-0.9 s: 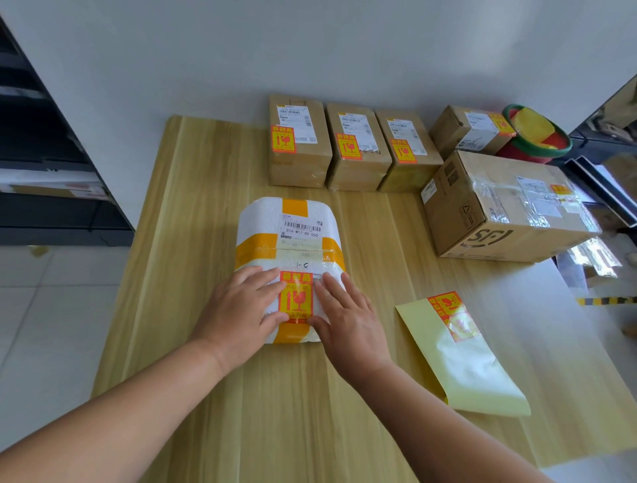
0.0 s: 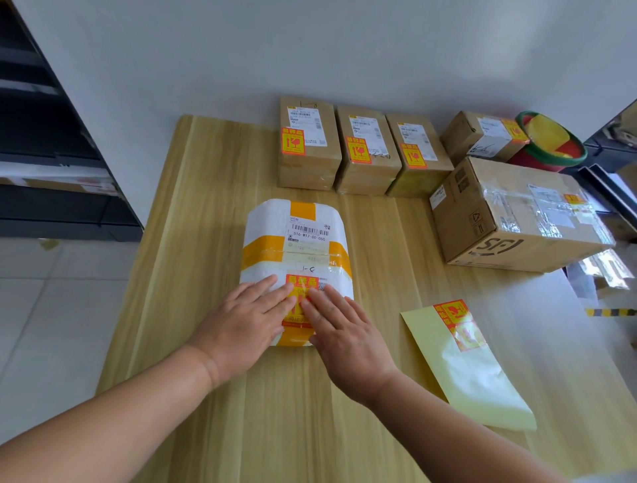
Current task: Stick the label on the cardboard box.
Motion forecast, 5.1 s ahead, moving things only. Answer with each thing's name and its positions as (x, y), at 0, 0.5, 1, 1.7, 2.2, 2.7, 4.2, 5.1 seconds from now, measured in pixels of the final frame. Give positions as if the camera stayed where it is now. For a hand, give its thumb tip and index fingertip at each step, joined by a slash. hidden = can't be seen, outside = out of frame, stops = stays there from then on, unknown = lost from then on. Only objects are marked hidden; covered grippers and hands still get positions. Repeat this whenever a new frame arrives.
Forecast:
white foam box with orange tape: (298, 267) (252, 252) (218, 178) (238, 135) (238, 141) stops
yellow sheet of fragile stickers: (468, 367) (468, 367) (468, 367) (468, 367) (468, 367) (468, 367) (533, 309) (585, 301)
left hand: (278, 328)/(289, 299) (255, 325)/(213, 247) (215, 222)/(187, 169) (223, 165)/(211, 118) (302, 223)/(293, 173) (408, 341)/(386, 300) (511, 319)/(500, 313) (567, 342)/(569, 323)
right hand: (311, 339)/(307, 302) (263, 318)/(291, 254) (241, 217)/(249, 169) (256, 164)/(278, 129) (331, 243)/(357, 212) (479, 352)/(498, 332) (562, 324)/(570, 326) (613, 335)/(626, 340)

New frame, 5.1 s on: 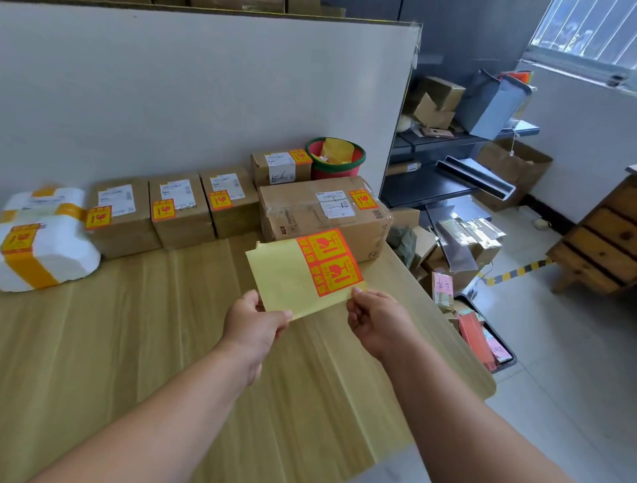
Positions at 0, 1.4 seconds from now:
yellow sheet of fragile stickers: (304, 274) (386, 297)
left hand: (291, 315)/(283, 298) (327, 296)/(318, 271)
right hand: (348, 293)/(355, 294) (403, 315)/(414, 319)

